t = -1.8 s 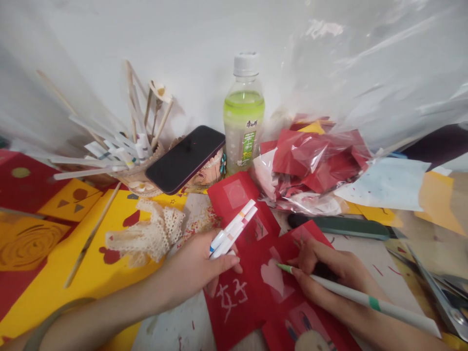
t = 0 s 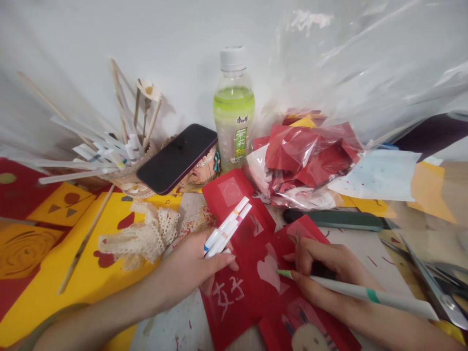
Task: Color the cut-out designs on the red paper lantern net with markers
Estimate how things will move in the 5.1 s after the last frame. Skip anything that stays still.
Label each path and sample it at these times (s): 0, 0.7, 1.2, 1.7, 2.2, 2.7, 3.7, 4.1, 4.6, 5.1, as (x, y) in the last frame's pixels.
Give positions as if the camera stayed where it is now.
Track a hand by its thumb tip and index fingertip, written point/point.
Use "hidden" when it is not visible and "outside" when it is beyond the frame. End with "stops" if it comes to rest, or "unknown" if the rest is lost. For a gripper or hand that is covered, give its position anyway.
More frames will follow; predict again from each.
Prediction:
white marker with green tip: (355, 292) (356, 291) (361, 272) (344, 296) (337, 294) (348, 301) (346, 296) (344, 293) (341, 296) (339, 296)
right hand: (297, 277)/(316, 284) (297, 277)/(314, 284) (294, 253)/(316, 270) (282, 276)/(301, 291) (281, 271)/(300, 291) (283, 274)/(306, 292) (285, 269)/(304, 287) (285, 267)/(303, 285) (284, 270)/(304, 290) (280, 274)/(301, 293)

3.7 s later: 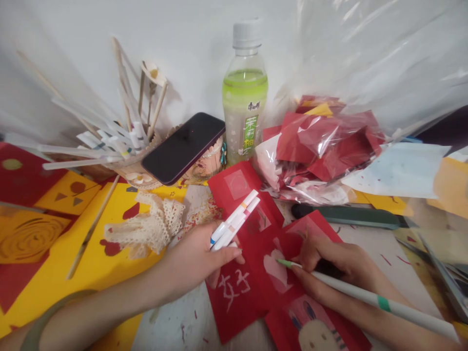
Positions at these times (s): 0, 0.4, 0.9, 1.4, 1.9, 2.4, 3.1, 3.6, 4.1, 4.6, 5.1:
white marker with green tip: (363, 295) (361, 292) (359, 296) (356, 295) (355, 293) (358, 297) (362, 299) (373, 303) (378, 303) (389, 284) (444, 309)
right hand: (295, 265)/(315, 284) (295, 263)/(315, 282) (295, 266)/(315, 287) (291, 270)/(312, 290) (292, 275)/(311, 292) (293, 276)/(315, 291) (295, 278)/(320, 291) (300, 285)/(326, 292) (305, 285)/(330, 291) (306, 266)/(335, 277) (365, 265)/(340, 248)

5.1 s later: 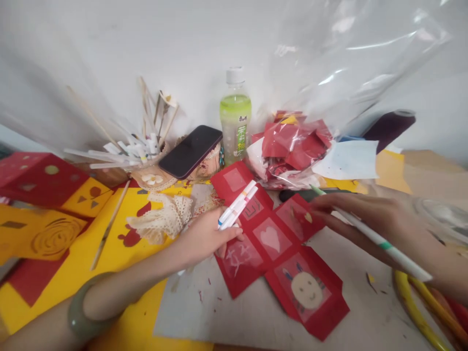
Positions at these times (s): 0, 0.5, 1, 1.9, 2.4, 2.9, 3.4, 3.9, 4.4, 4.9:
red paper lantern net: (270, 238) (270, 238) (325, 217) (306, 218) (326, 248) (282, 272) (272, 306) (261, 268) (257, 257) (252, 258)
white marker with green tip: (368, 232) (334, 253) (356, 277) outside outside outside (456, 329) (325, 258) (301, 239) (296, 246)
bunch of white markers: (237, 206) (225, 196) (158, 154) (150, 151) (144, 149) (135, 144) (256, 253) (243, 230) (237, 224) (237, 225)
left hand: (242, 228)/(237, 231) (232, 221)/(228, 223) (193, 185)/(194, 181) unknown
right hand: (326, 218)/(312, 211) (328, 240)/(299, 227) (368, 225)/(342, 227) (340, 286)/(336, 278) (342, 301)/(341, 297) (366, 316)/(337, 293) (341, 297)/(326, 293) (281, 258)/(283, 264) (263, 247)/(274, 255) (258, 247)/(270, 257)

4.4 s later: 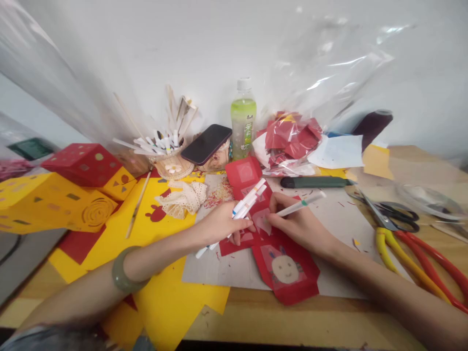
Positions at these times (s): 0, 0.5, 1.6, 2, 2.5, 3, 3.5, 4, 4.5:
white marker with green tip: (299, 206) (296, 212) (311, 204) (308, 209) (307, 213) (307, 214) (315, 207) (307, 215) (305, 215)
right hand: (269, 216)/(279, 219) (266, 217)/(275, 222) (275, 211)/(286, 217) (275, 215)/(284, 219) (276, 218)/(286, 224) (275, 219)/(284, 224) (275, 207)/(287, 214) (271, 217)/(281, 220) (270, 215)/(280, 220)

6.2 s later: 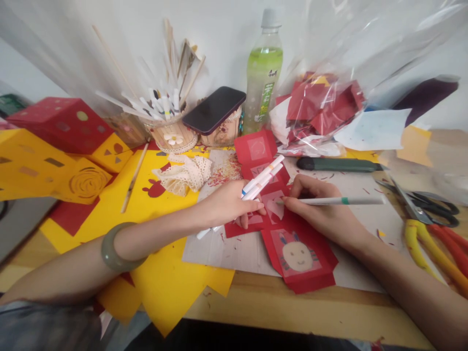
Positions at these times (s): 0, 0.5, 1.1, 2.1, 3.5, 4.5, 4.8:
white marker with green tip: (333, 201) (328, 202) (331, 201) (335, 200) (345, 197) (335, 198) (336, 198)

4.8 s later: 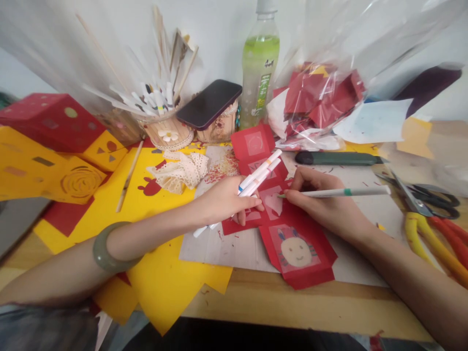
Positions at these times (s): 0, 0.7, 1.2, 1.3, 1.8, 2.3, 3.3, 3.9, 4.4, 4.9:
white marker with green tip: (336, 192) (339, 197) (342, 192) (340, 193) (392, 163) outside (418, 117) (387, 154) (397, 190) (433, 173)
bunch of white markers: (257, 175) (257, 176) (257, 176) (257, 176) (257, 175) (247, 158) (298, 148) (304, 140) (326, 152) (349, 156)
ink-stained white tissue: (374, 122) (374, 122) (374, 122) (374, 122) (374, 122) (374, 122) (374, 122) (375, 118) (404, 158) (400, 171)
left hand: (261, 201)/(263, 206) (261, 201)/(262, 206) (261, 201)/(260, 206) (261, 200)/(261, 205) (262, 200)/(262, 205) (259, 178)/(255, 186) (312, 161)/(295, 169) (318, 153)/(301, 164) (346, 160)/(331, 165) (357, 173)/(350, 174)
right hand: (288, 193)/(300, 198) (287, 201)/(304, 206) (289, 198)/(307, 204) (288, 200)/(305, 206) (336, 150)/(355, 170) outside (387, 127)/(403, 126) (377, 134)/(367, 139) (430, 205)/(392, 206) (380, 168)/(391, 180)

